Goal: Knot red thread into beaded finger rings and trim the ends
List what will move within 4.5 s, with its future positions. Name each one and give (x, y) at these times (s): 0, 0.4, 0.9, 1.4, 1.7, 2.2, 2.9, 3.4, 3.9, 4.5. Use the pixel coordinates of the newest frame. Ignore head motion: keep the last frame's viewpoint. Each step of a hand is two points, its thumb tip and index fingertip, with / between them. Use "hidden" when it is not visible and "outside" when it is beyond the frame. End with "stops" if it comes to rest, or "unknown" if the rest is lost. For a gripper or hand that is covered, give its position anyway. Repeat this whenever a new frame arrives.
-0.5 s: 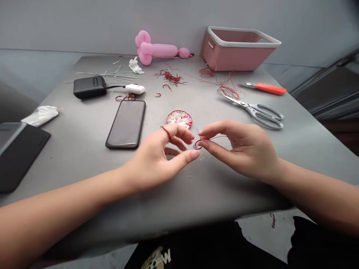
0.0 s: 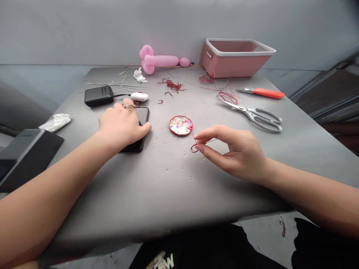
left hand: (151, 123)/(131, 108) (151, 125)/(135, 111) (196, 149)/(192, 151) (186, 153)/(187, 154) (181, 147)/(181, 148) (186, 152)/(189, 159) (193, 148)/(191, 155) (191, 142)/(187, 148) (192, 148)/(192, 146) (192, 150)/(192, 147)
right hand: (201, 146)/(196, 143) (200, 144)/(195, 140) (197, 142)/(194, 144) (196, 149)/(191, 149) (194, 145)/(188, 148) (195, 151)/(198, 155) (193, 148)/(195, 156) (199, 150)/(192, 153) (198, 152)/(197, 158) (196, 148)/(198, 154)

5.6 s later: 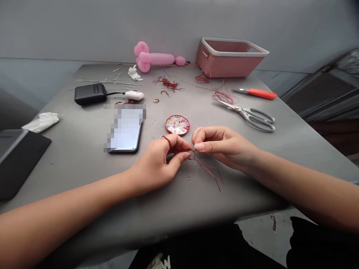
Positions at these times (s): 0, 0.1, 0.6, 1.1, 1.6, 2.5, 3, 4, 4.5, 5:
red thread ring with bead: (192, 154) (192, 153) (192, 152) (189, 148) (189, 149) (189, 147) (192, 149) (191, 146) (189, 144) (192, 147)
left hand: (189, 155)/(189, 153) (189, 153)/(188, 151) (190, 155)/(188, 154) (190, 150)/(184, 148) (192, 157)/(185, 151) (192, 151)/(187, 156) (191, 156)/(189, 158) (189, 150)/(190, 153) (189, 148)/(184, 152) (190, 152)/(188, 155)
right hand: (194, 148)/(202, 150) (196, 143)/(204, 148) (192, 153)/(196, 156) (195, 143)/(196, 138) (193, 148)/(186, 148) (193, 144)/(188, 143) (194, 147)/(190, 146) (191, 144)/(190, 151) (192, 149)/(189, 143) (193, 151)/(185, 146)

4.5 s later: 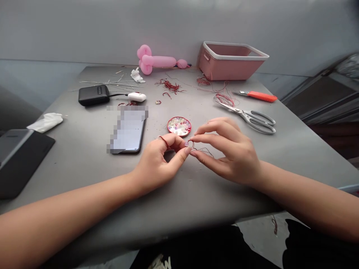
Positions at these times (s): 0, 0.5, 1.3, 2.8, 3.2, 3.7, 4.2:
left hand: (191, 149)/(185, 153) (191, 153)/(190, 156) (191, 148)/(196, 145) (194, 155)/(191, 153) (192, 155)/(193, 154) (191, 157)/(192, 157) (191, 145)/(189, 152)
right hand: (194, 150)/(191, 144) (194, 152)/(187, 147) (194, 147)/(192, 147) (193, 154)/(191, 150) (195, 150)/(193, 149) stops

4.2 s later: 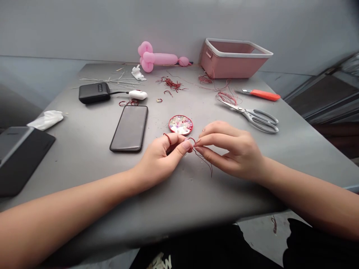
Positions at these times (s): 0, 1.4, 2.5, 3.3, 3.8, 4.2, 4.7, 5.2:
red thread ring with bead: (191, 143) (190, 150) (191, 149) (190, 144) (194, 145) (195, 150) (192, 153) (196, 154)
left hand: (194, 143)/(191, 151) (191, 153)/(186, 161) (196, 154)/(190, 155) (190, 146)/(185, 147) (196, 153)/(192, 148) (196, 158)/(194, 155) (187, 156)/(189, 155) (194, 158)/(193, 156)
right hand: (199, 147)/(198, 150) (197, 148)/(201, 155) (194, 149)/(195, 151) (200, 140)/(199, 132) (200, 141)/(198, 144) (199, 145)/(196, 149) (195, 151)/(196, 156) (197, 156)/(201, 157)

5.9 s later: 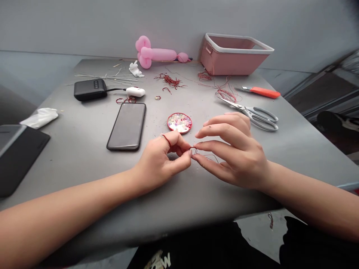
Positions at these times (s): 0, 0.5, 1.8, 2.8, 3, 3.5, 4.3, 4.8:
left hand: (191, 154)/(188, 155) (191, 153)/(189, 150) (193, 148)/(190, 146) (195, 150)/(192, 148) (196, 152)/(194, 151) (199, 157)/(194, 153) (199, 152)/(195, 145) (198, 153)/(192, 148)
right hand: (197, 153)/(196, 155) (198, 146)/(196, 153) (196, 146)/(193, 145) (198, 150)/(199, 156) (192, 160)/(198, 156) (197, 156)/(198, 153) (199, 148)/(196, 152) (198, 143)/(196, 150)

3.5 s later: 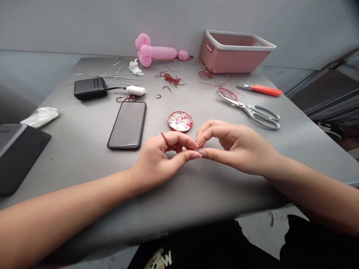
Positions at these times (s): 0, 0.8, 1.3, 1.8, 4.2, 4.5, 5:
red thread ring with bead: (200, 150) (195, 144) (196, 146) (194, 147) (187, 136) (186, 129) (180, 121)
silver scissors: (249, 110) (249, 110) (249, 110) (249, 110) (244, 101) (244, 105) (209, 129)
left hand: (200, 155)/(195, 151) (200, 150)/(196, 144) (199, 152)/(193, 147) (194, 149)/(191, 148) (194, 140)/(182, 134) (189, 133)/(180, 131) (182, 125)/(174, 122)
right hand: (198, 155)/(199, 152) (200, 147)/(197, 151) (199, 141)/(197, 149) (195, 146)/(196, 152) (255, 111)/(256, 104) (227, 142)/(246, 115) (201, 147)/(225, 135)

